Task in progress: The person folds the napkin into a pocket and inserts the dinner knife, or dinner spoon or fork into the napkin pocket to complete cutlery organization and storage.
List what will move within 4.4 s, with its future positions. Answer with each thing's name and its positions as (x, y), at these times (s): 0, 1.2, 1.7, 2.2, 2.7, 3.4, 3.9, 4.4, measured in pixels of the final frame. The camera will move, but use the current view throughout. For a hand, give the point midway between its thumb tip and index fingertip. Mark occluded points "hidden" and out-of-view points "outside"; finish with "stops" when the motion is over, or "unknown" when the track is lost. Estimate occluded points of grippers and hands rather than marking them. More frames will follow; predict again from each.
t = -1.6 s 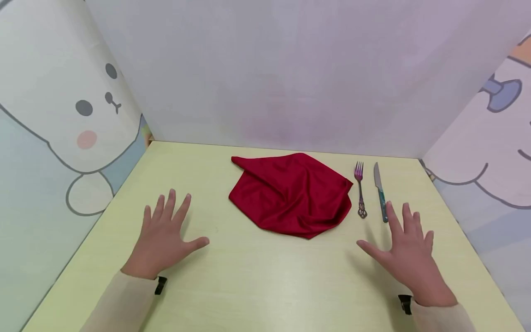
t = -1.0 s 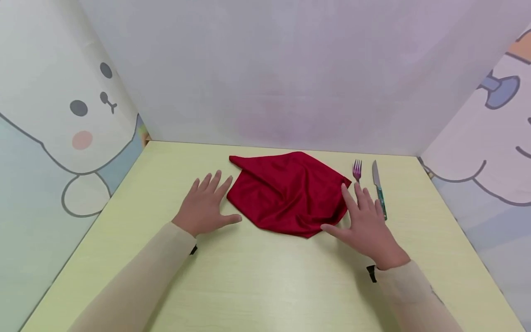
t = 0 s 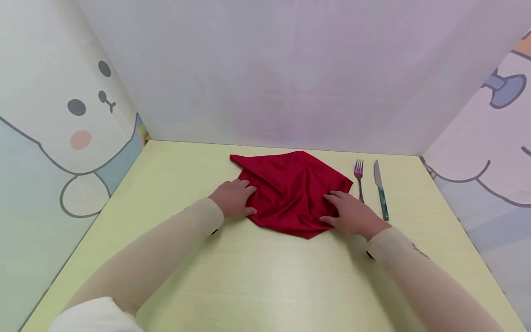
red cloth napkin: (291, 195) (290, 190) (283, 179) (269, 188) (267, 193) stops
left hand: (254, 202) (234, 193) (222, 191) (209, 216) (211, 214) (203, 208) (202, 209) (199, 230)
right hand: (325, 210) (338, 224) (353, 187) (343, 187) (341, 198) (337, 223) (336, 208) (357, 181)

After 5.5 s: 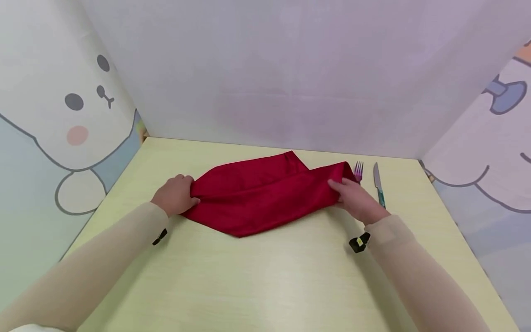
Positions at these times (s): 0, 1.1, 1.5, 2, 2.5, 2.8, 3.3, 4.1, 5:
red cloth napkin: (265, 194) (270, 206) (269, 219) (268, 219) (269, 218) (267, 214) (267, 216) (266, 216) (269, 223)
left hand: (192, 195) (176, 226) (170, 240) (224, 203) (254, 205) (235, 192) (232, 190) unknown
right hand: (330, 185) (340, 202) (349, 223) (323, 221) (312, 246) (317, 254) (313, 226) (296, 176) unknown

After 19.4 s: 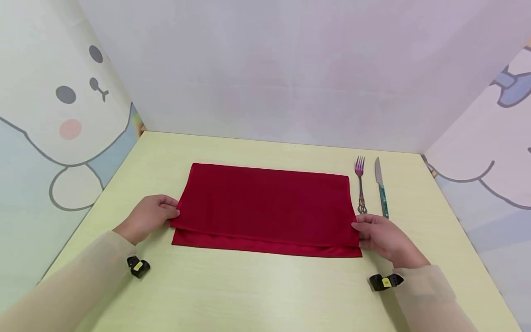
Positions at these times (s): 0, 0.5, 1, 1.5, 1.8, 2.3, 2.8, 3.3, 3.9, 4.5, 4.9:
left hand: (176, 213) (175, 221) (179, 216) (177, 229) (176, 230) (180, 235) (178, 240) (180, 236) (199, 226) (256, 198) (267, 192)
right hand: (353, 226) (353, 227) (356, 225) (362, 237) (364, 240) (359, 252) (363, 261) (359, 253) (338, 239) (288, 198) (279, 191)

